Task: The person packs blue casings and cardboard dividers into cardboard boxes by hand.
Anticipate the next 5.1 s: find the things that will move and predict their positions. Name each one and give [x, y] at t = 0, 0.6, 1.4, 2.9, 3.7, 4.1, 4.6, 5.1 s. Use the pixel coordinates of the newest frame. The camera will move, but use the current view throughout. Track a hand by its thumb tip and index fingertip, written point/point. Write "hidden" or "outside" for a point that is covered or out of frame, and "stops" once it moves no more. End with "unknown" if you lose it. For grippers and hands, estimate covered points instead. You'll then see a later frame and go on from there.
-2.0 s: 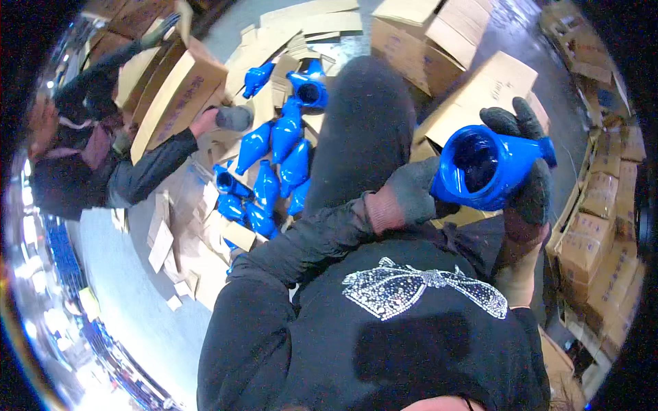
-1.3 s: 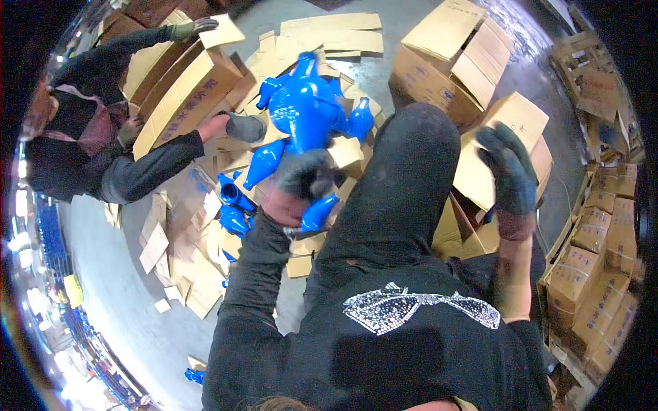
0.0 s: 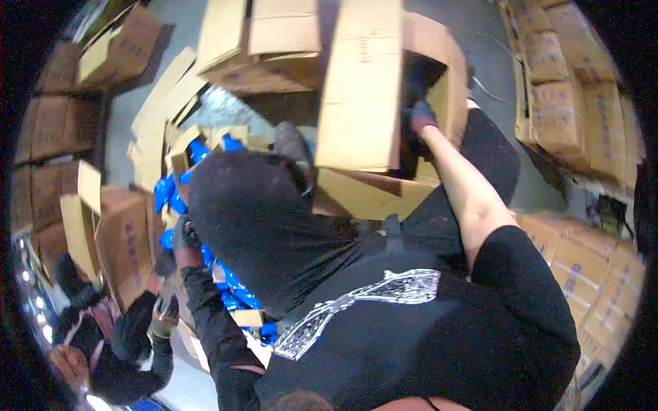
blue casing: hidden [431, 92] [416, 105] [429, 183] [184, 126] [200, 132] [207, 133] hidden
blue casing: hidden hidden hidden hidden hidden [396, 96] [399, 86] [438, 142]
open cardboard box with handwritten flap: [389, 118] [389, 118] [374, 113] [407, 98] stops
left hand: [182, 216]/[190, 215] [426, 182]/[432, 171] [345, 118]/[327, 110] [437, 195]/[446, 175] [200, 138]/[205, 140] [257, 106]/[263, 104] [207, 121]/[215, 118] [361, 57]/[372, 56]
right hand: [410, 106]/[414, 109] [418, 105]/[419, 98] [414, 119]/[415, 120] [449, 202]/[443, 164] [429, 89]/[436, 82] [410, 105]/[413, 102] [392, 97]/[399, 97] [473, 227]/[495, 144]

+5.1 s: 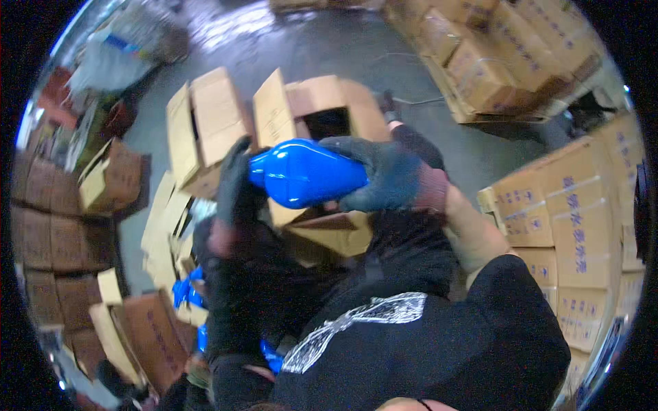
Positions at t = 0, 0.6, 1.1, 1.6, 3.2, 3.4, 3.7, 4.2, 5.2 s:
blue casing: [306, 174] [314, 236] [310, 171] [140, 210] hidden hidden hidden hidden hidden
two blue casings with a cardboard divider: hidden hidden hidden hidden [324, 169] [349, 172] [369, 193] [346, 211] [354, 208]
left hand: [244, 153]/[256, 147] [331, 210]/[337, 193] [299, 213]/[323, 208] [153, 237]/[169, 233] [169, 237]/[166, 228] [171, 181]/[177, 165] [296, 178]/[299, 172] [315, 190]/[330, 185] [318, 203]/[329, 201]
right hand: [348, 208]/[326, 148] [319, 246]/[299, 214] [322, 140]/[307, 128] [332, 152]/[333, 152] [329, 158]/[329, 147] [357, 136]/[339, 132] [386, 178]/[374, 171] [366, 181]/[353, 172] [362, 195]/[345, 194]

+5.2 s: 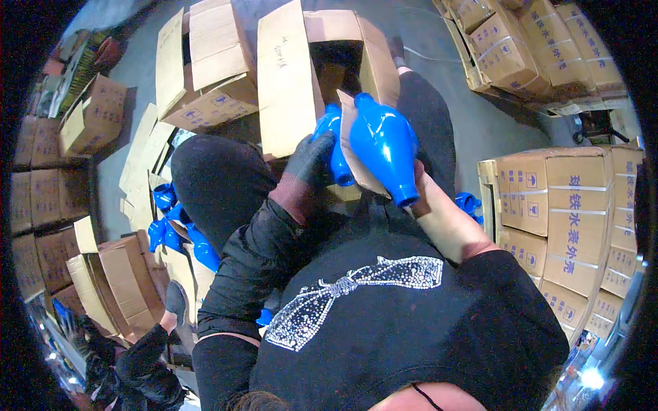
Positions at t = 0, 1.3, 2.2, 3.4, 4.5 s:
two blue casings with a cardboard divider: [370, 144] [366, 128] [328, 154] [211, 241] hidden
left hand: [328, 132]/[338, 133] [314, 156]/[309, 133] [311, 192]/[309, 152] [231, 326]/[178, 257] [174, 292]/[177, 294]
right hand: [386, 129]/[367, 124] [332, 140]/[341, 146] [309, 146]/[305, 145] [228, 197]/[210, 178] [421, 25]/[408, 19]

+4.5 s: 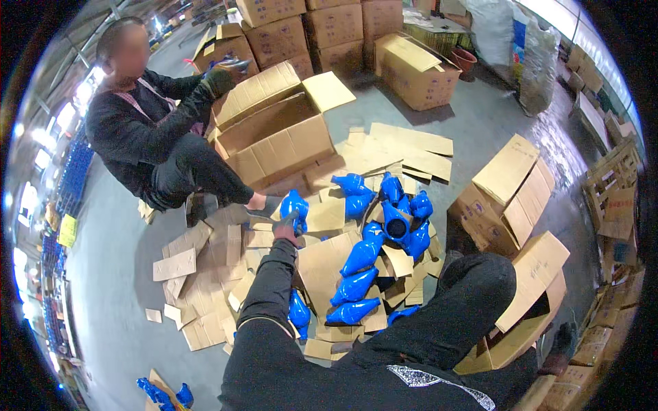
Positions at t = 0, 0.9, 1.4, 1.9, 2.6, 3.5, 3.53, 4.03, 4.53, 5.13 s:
open cardboard box with handwritten flap: [519, 303] [519, 303] [519, 303] [519, 303] [504, 289] [487, 289] [492, 293] [499, 287] [502, 288] [511, 302]
left hand: [294, 214]/[292, 218] [310, 221]/[308, 213] [305, 241]/[305, 240] [520, 242]/[523, 223] [481, 271]/[485, 261] [473, 294]/[483, 267] [472, 296]/[482, 269] [469, 288]/[486, 260] [483, 283]/[491, 266] [514, 273]/[514, 266]
right hand: [572, 332]/[573, 322] [539, 335]/[538, 327] [519, 300]/[522, 294] [495, 261]/[497, 255] [481, 296]/[486, 288] [470, 265]/[471, 258] [469, 266]/[469, 259] [519, 262]/[524, 261] [516, 277]/[508, 280] [524, 316]/[538, 299]

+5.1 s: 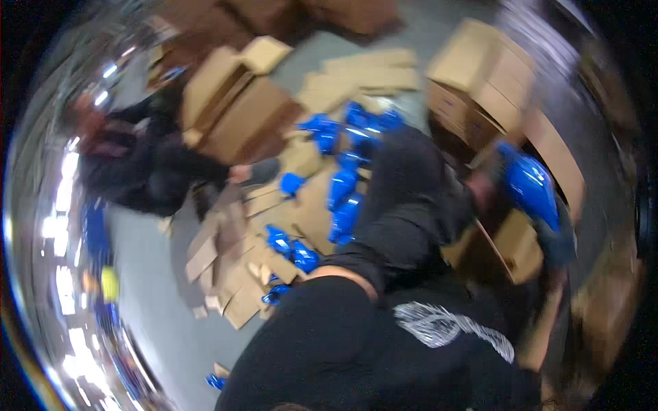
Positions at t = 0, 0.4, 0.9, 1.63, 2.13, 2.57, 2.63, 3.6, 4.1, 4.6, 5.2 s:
blue casing: [529, 187] [492, 212] [489, 212] [489, 218] [389, 213] [302, 185] [304, 185] hidden hidden hidden hidden
blue casing: hidden hidden hidden hidden hidden hidden hidden hidden hidden [545, 199] [312, 190]
cardboard divider strip: hidden hidden hidden hidden hidden hidden hidden hidden hidden [518, 271] [371, 134]
left hand: [504, 165]/[505, 158] [507, 232]/[512, 223] [504, 231]/[512, 220] [505, 241]/[514, 232] [341, 159]/[383, 158] [289, 195]/[296, 187] [292, 195]/[300, 186] [315, 211]/[314, 201] [366, 143]/[372, 138] [499, 178]/[505, 169] [287, 176]/[298, 172]
right hand: [534, 218]/[549, 197] [492, 233]/[513, 205] [487, 225]/[504, 200] [487, 223]/[500, 201] [476, 263]/[482, 227] [484, 215]/[479, 199] [486, 215]/[483, 200] [539, 196]/[541, 194] [553, 219]/[554, 219] [552, 255]/[540, 232] [407, 235]/[383, 226]

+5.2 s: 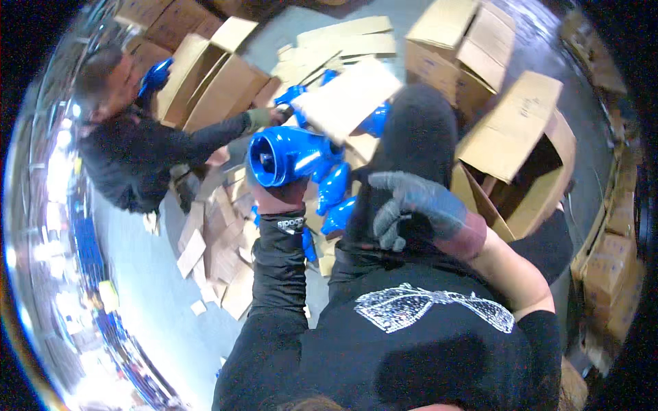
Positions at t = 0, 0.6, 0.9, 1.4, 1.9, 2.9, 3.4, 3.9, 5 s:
blue casing: [290, 157] [296, 165] [306, 159] [300, 168] [305, 175] [311, 177] [312, 183] [312, 185] [215, 166]
cardboard divider strip: [347, 98] [353, 79] stops
left hand: [261, 146]/[273, 140] [316, 162]/[310, 153] [318, 164]/[304, 151] [274, 172]/[285, 162] [260, 178]/[277, 164] [269, 177]/[287, 164] [268, 178]/[283, 168] [261, 184]/[282, 169] [196, 188]/[197, 179]
right hand: [401, 189]/[371, 186] [375, 207]/[360, 205] [384, 208]/[366, 204] [381, 200]/[364, 194] [374, 189]/[368, 176] [366, 197]/[351, 186] [377, 187]/[369, 186] [378, 185]/[369, 192] [383, 197]/[369, 191]

